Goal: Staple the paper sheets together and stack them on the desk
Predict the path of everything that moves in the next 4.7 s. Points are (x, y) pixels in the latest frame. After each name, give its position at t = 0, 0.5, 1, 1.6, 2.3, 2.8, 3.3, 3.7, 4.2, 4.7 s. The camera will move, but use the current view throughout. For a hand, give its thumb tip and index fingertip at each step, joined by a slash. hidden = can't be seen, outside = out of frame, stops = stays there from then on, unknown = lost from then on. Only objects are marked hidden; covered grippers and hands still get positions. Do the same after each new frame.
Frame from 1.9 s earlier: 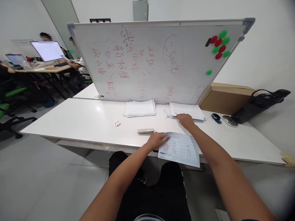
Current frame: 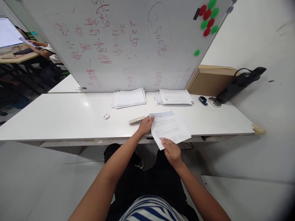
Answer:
set of printed sheets with a blue form: (169, 129) (169, 127) (167, 128) (166, 128) (170, 126) (171, 126) (171, 126) (163, 123) (159, 126) (161, 127)
left hand: (154, 116)/(157, 118) (156, 117)/(157, 120) (156, 116)/(157, 122) (156, 116)/(156, 123) (159, 118)/(157, 122) (159, 119)/(158, 122) (160, 121)/(159, 123) (154, 122)/(153, 119) (149, 128)/(147, 121) (153, 127)/(152, 124)
right hand: (166, 147)/(160, 142) (166, 144)/(161, 141) (166, 145)/(161, 142) (166, 145)/(161, 141) (167, 141)/(161, 133) (162, 141)/(159, 133) (184, 125)/(189, 118) (171, 124)/(172, 118) (169, 129)/(169, 121) (171, 129)/(170, 123)

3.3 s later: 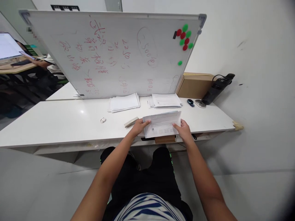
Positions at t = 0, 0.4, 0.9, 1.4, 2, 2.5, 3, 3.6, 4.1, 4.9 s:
set of printed sheets with a blue form: (162, 125) (154, 122) (150, 125) (152, 126) (167, 137) (155, 144) (152, 145) (152, 146) (152, 145) (167, 135)
beige stapler: (131, 122) (131, 122) (131, 122) (131, 122) (134, 121) (134, 128) stops
left hand: (151, 120)/(151, 122) (145, 120)/(145, 119) (141, 126)/(140, 121) (145, 126)/(145, 123) (135, 123)/(135, 114) (135, 121)/(135, 115) (141, 118)/(140, 117) (142, 119)/(140, 118) (143, 121)/(141, 119) (138, 114)/(139, 115)
right hand: (173, 123)/(177, 118) (161, 122)/(162, 117) (159, 126)/(159, 121) (161, 127)/(161, 122) (176, 141)/(175, 140) (164, 147)/(161, 144) (161, 147)/(159, 145) (161, 146)/(158, 144) (160, 146)/(158, 144) (176, 140)/(175, 139)

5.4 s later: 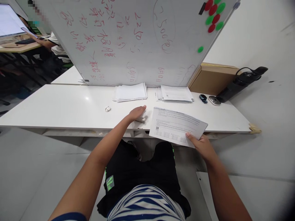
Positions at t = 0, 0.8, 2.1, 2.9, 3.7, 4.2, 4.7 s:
set of printed sheets with a blue form: (177, 127) (171, 129) hidden (131, 91) stops
set of white paper sheets: hidden hidden hidden hidden (170, 92) (171, 111) (157, 130)
right hand: (187, 133)/(185, 131) (180, 134)/(179, 133) unknown

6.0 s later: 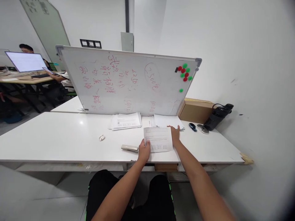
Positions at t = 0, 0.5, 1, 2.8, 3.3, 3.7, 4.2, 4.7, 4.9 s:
set of white paper sheets: (159, 139) (160, 141) (165, 142) (168, 147) (176, 154) (178, 155) (166, 147) (164, 141) (164, 144)
left hand: (149, 140)/(150, 138) (150, 140)/(151, 138) (148, 138)/(152, 142) (155, 144)/(154, 148) (158, 148)/(158, 149) (157, 147)/(157, 148) (154, 143)/(152, 139) (155, 145)/(154, 142) (155, 145)/(155, 144)
right hand: (168, 131)/(167, 127) (178, 128)/(178, 126) (168, 153)/(165, 150) (168, 164)/(164, 160) (186, 162)/(194, 158) (185, 166)/(187, 162) (176, 150)/(179, 147) (169, 147)/(171, 145) (170, 147)/(171, 145)

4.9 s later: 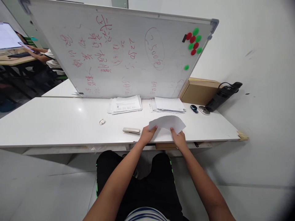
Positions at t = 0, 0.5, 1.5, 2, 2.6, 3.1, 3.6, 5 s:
set of white paper sheets: (166, 126) (169, 125) (166, 119) (166, 119) (162, 119) (161, 119) (167, 123) (164, 121)

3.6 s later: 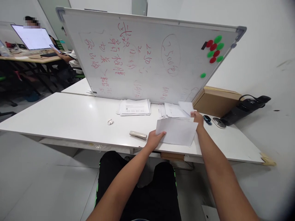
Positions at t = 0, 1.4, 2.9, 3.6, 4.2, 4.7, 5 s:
right hand: (192, 112)/(190, 113) (175, 143)/(174, 134) (187, 133)/(186, 128) (184, 136)/(185, 132) (182, 136)/(183, 133) stops

